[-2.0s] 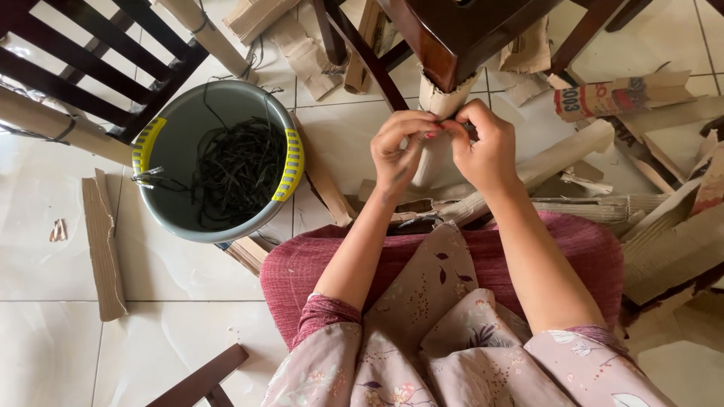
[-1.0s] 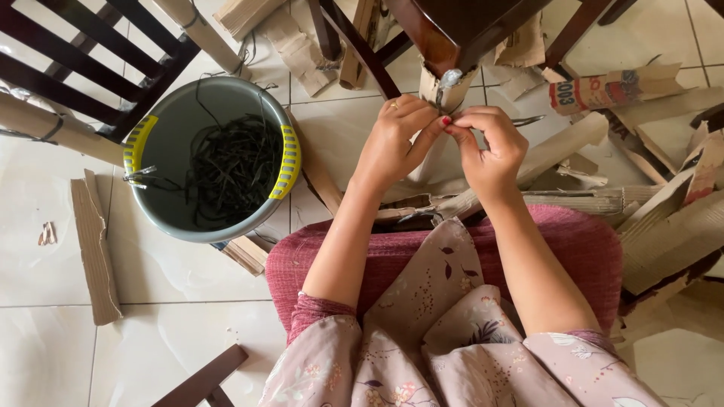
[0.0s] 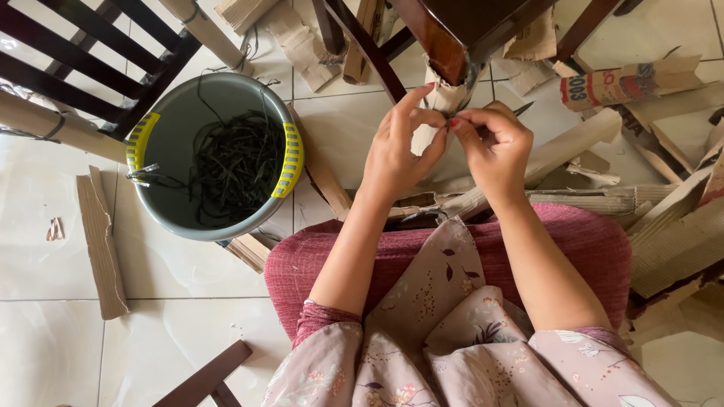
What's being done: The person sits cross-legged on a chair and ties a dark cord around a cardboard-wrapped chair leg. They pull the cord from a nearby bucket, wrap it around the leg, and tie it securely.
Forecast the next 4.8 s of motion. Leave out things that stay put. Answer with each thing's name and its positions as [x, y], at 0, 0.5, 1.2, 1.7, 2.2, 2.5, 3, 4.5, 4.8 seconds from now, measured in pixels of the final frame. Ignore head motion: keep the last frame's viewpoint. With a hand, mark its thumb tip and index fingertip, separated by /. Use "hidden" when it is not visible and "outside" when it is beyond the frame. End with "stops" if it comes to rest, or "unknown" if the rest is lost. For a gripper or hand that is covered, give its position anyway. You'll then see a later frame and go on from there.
left hand: [441, 126]/[429, 86] [441, 124]/[435, 97] [434, 116]/[423, 94] [439, 122]/[431, 99] [436, 117]/[431, 112] [430, 120]/[431, 120] [445, 129]/[416, 83] [443, 179]/[434, 156] [411, 194]/[401, 176]
right hand: [451, 115]/[457, 115] [454, 111]/[445, 114] [448, 120]/[456, 109] [451, 116]/[459, 108] [444, 121]/[452, 119] [453, 120]/[448, 121] [459, 125]/[450, 122] [401, 214]/[404, 217] [426, 228]/[429, 225]

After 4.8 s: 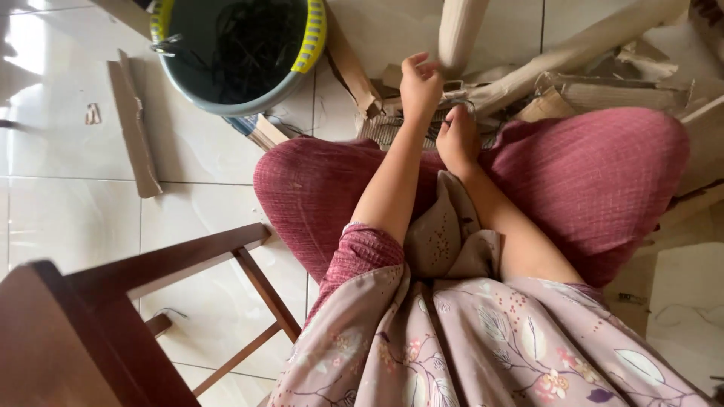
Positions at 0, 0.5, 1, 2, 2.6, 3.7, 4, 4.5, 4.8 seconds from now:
short dark gray cord: hidden [448, 96] [469, 38] [489, 21] [429, 3] [468, 19] [466, 13] [449, 7] [457, 5]
left hand: [434, 75]/[425, 57] [427, 99]/[430, 90] [443, 29]/[446, 47] outside [418, 20]/[422, 13] [460, 18]/[464, 19] [458, 12]/[469, 5] [458, 15]/[464, 6] outside
right hand: [447, 125]/[450, 120] [457, 108]/[464, 86] [491, 51]/[494, 40] outside outside [466, 23]/[464, 23] [451, 37]/[453, 38] [467, 15]/[465, 2] [468, 26]/[458, 29]

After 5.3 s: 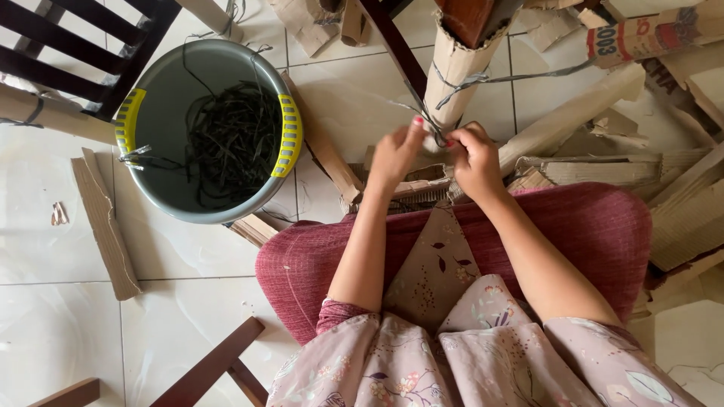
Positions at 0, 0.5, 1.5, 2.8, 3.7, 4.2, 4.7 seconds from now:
left hand: [427, 119]/[430, 139] [408, 135]/[416, 133] [431, 129]/[433, 134] [423, 128]/[428, 127] [421, 128]/[422, 130] [432, 129]/[435, 121] [406, 134]/[404, 124]
right hand: [449, 139]/[448, 139] [449, 142]/[453, 143] [438, 150]/[448, 159] [434, 129]/[437, 129] [456, 130]/[446, 132] [441, 135]/[437, 140] [451, 134]/[447, 133]

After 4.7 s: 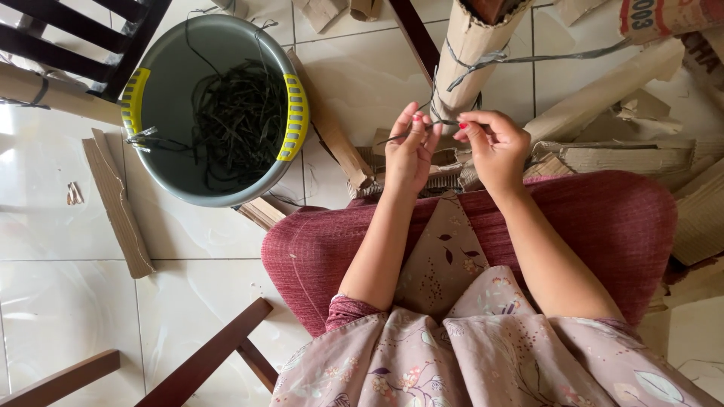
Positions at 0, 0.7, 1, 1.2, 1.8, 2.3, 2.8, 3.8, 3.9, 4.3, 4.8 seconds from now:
short dark gray cord: [443, 122] [447, 115] [451, 115] [452, 114] [446, 113] [447, 108] [446, 108] [454, 110] [457, 109] [454, 110] [452, 121]
left hand: [417, 116]/[415, 105] [423, 109]/[424, 94] [434, 132]/[435, 134] [419, 140]/[421, 145] [391, 95]/[403, 102] [377, 87]/[385, 102] [419, 93]/[421, 108] [450, 111]/[451, 110] [451, 111]/[453, 109] [444, 114]/[442, 112] [453, 116]/[453, 111]
right hand: [465, 117]/[461, 116] [469, 128]/[471, 128] [468, 126]/[473, 128] [473, 123]/[477, 127] [459, 137]/[461, 149] [478, 121]/[482, 132] [468, 115]/[474, 127] [454, 119]/[467, 115] [459, 117]/[472, 111] [463, 125]/[470, 127] [444, 140]/[441, 139]

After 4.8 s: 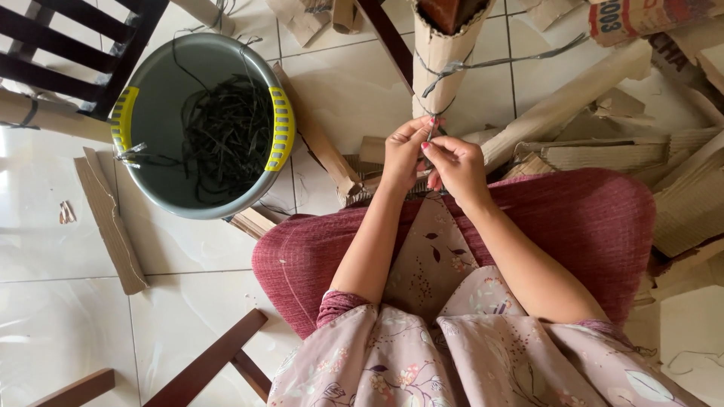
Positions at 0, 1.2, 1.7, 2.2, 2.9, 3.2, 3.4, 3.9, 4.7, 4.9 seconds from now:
left hand: [434, 121]/[433, 116] [436, 128]/[431, 117] [436, 129]/[432, 118] [431, 128]/[428, 119] [433, 120]/[431, 121] [433, 122]/[431, 123] [432, 121]/[432, 128] [434, 124]/[427, 133] [404, 114]/[415, 122] [402, 110]/[414, 119]
right hand: [424, 145]/[422, 144] [429, 123]/[431, 120] [430, 119]/[435, 117] [431, 120]/[435, 118] [430, 124]/[436, 119] [438, 124]/[440, 115] [431, 128]/[436, 116] [438, 121]/[438, 122] [447, 120]/[447, 121] [458, 120]/[458, 120]

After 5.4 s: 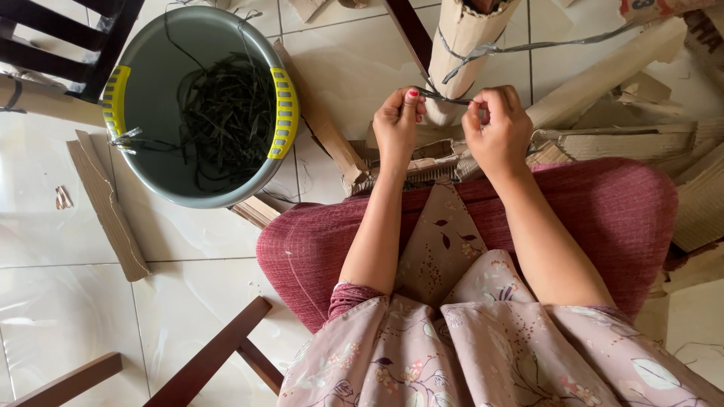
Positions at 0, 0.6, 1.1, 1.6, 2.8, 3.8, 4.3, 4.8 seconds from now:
gray bucket with yellow handles: [200, 107] [200, 107] [200, 107] [200, 107] [219, 127] [255, 106] [254, 116] [254, 116]
crinkled dark gray cord: hidden hidden hidden hidden hidden [311, 103] [343, 96] [384, 125]
left hand: [410, 90]/[423, 99] [409, 99]/[423, 116] [406, 103]/[424, 118] [408, 150]/[410, 144] [341, 137]/[317, 118] [352, 166]/[336, 153] [363, 148]/[348, 117] [400, 145]/[392, 148]
right hand: [478, 102]/[480, 102] [438, 101]/[438, 98] [453, 112]/[450, 105] [433, 184]/[431, 173] [346, 127]/[339, 121] [335, 150]/[335, 152] [351, 103]/[354, 103] [397, 165]/[389, 159]

